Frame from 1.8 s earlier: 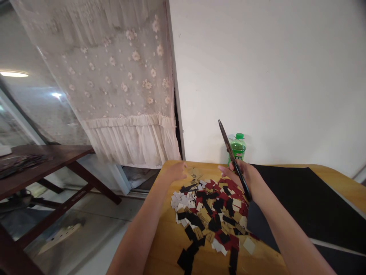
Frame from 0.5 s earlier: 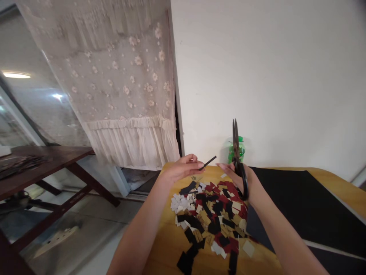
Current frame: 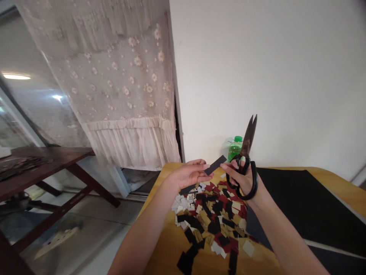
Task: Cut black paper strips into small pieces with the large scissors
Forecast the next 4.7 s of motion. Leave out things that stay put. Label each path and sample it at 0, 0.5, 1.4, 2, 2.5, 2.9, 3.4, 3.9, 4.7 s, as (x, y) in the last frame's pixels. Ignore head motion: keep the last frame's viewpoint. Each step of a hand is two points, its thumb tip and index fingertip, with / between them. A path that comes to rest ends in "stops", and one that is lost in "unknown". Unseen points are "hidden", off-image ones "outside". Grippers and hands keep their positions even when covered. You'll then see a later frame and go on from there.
large black-handled scissors: (245, 157) (236, 166) (214, 175) (198, 186) (199, 186) (200, 185) (200, 184) (201, 184) hidden
black paper strip: (215, 165) (206, 166) (180, 153) (175, 151) (186, 156) stops
left hand: (208, 167)/(202, 166) (194, 146)/(199, 162) (175, 144)/(178, 151) (169, 141)/(175, 149) (180, 144)/(187, 152) stops
right hand: (222, 165)/(236, 170) (213, 167)/(225, 175) (203, 176)/(206, 186) (190, 192)/(196, 197) unknown

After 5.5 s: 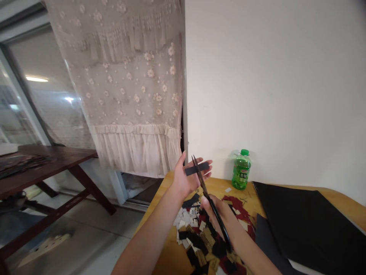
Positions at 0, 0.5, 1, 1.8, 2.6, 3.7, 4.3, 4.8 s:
large black-handled scissors: (206, 196) (206, 197) (205, 196) (205, 196) (206, 197) (209, 199) (214, 197) (231, 183)
black paper strip: (197, 168) (195, 170) (194, 169) (195, 169) (195, 172) (193, 175) (198, 179) (197, 181)
left hand: (186, 153)/(200, 160) (188, 154)/(196, 163) (187, 154)/(196, 162) (187, 155)/(196, 164) (188, 159)/(195, 167) (189, 169)/(194, 168) (194, 173)/(198, 172) (193, 175)/(198, 173)
right hand: (198, 198)/(208, 210) (197, 199)/(206, 211) (197, 199)/(207, 212) (198, 198)/(204, 211) (197, 196)/(207, 213) (200, 197)/(211, 213) (204, 192)/(214, 209) (224, 178)/(227, 199)

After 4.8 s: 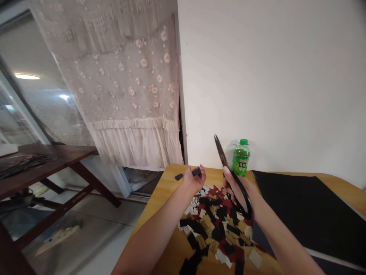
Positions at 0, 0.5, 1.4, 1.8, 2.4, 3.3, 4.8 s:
large black-handled scissors: (229, 172) (240, 169) (263, 164) (257, 163) (234, 170) (231, 174) (257, 161)
black paper strip: (196, 172) (200, 172) (216, 190) (213, 183) (216, 184) (218, 183) (185, 165)
left hand: (192, 167)/(197, 165) (198, 166)/(200, 168) (213, 181)/(212, 183) (211, 172)/(210, 174) (206, 169)/(214, 173) (209, 170)/(215, 174) (187, 170)/(185, 161)

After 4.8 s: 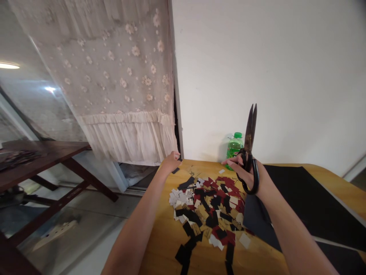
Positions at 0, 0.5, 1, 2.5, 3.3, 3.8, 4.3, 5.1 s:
large black-handled scissors: (249, 153) (245, 154) (243, 155) (240, 157) (239, 157) stops
black paper strip: (180, 159) (175, 166) (176, 169) stops
left hand: (182, 164)/(180, 155) (173, 166)/(169, 159) (174, 163)/(173, 164) (173, 171)/(174, 164) unknown
right hand: (227, 161)/(241, 164) (225, 162)/(239, 166) (225, 163)/(238, 167) (222, 165)/(236, 168) stops

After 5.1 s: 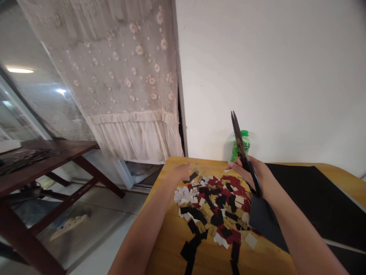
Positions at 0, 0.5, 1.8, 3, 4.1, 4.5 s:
large black-handled scissors: (243, 156) (244, 156) (243, 156) (242, 156) (240, 155) (250, 153)
black paper strip: (193, 176) (193, 178) (196, 177) (195, 178) (207, 166) (215, 158)
left hand: (187, 180)/(191, 170) (186, 180)/(192, 171) (193, 180)/(198, 174) (197, 180)/(199, 172) (209, 156)/(211, 148) (225, 174)/(231, 175)

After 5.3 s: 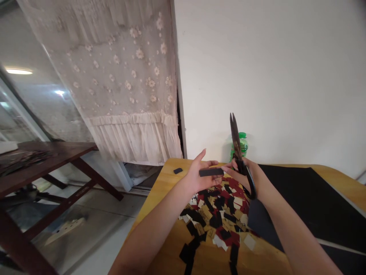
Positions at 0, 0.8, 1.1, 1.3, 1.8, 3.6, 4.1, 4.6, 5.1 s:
large black-handled scissors: (239, 157) (234, 159) (234, 159) (232, 160) (229, 162) (204, 181) stops
black paper strip: (211, 172) (211, 172) (211, 171) (211, 172) (211, 173) (191, 156) stops
left hand: (206, 151)/(216, 164) (205, 152)/(212, 163) (205, 153)/(211, 163) (205, 153)/(211, 163) (205, 154)/(211, 164) (177, 134)/(192, 143) stops
right hand: (222, 167)/(236, 170) (221, 169)/(234, 171) (220, 169)/(230, 169) (219, 169)/(227, 169) (219, 170)/(225, 169) (196, 186)/(202, 196) (196, 185)/(199, 194) stops

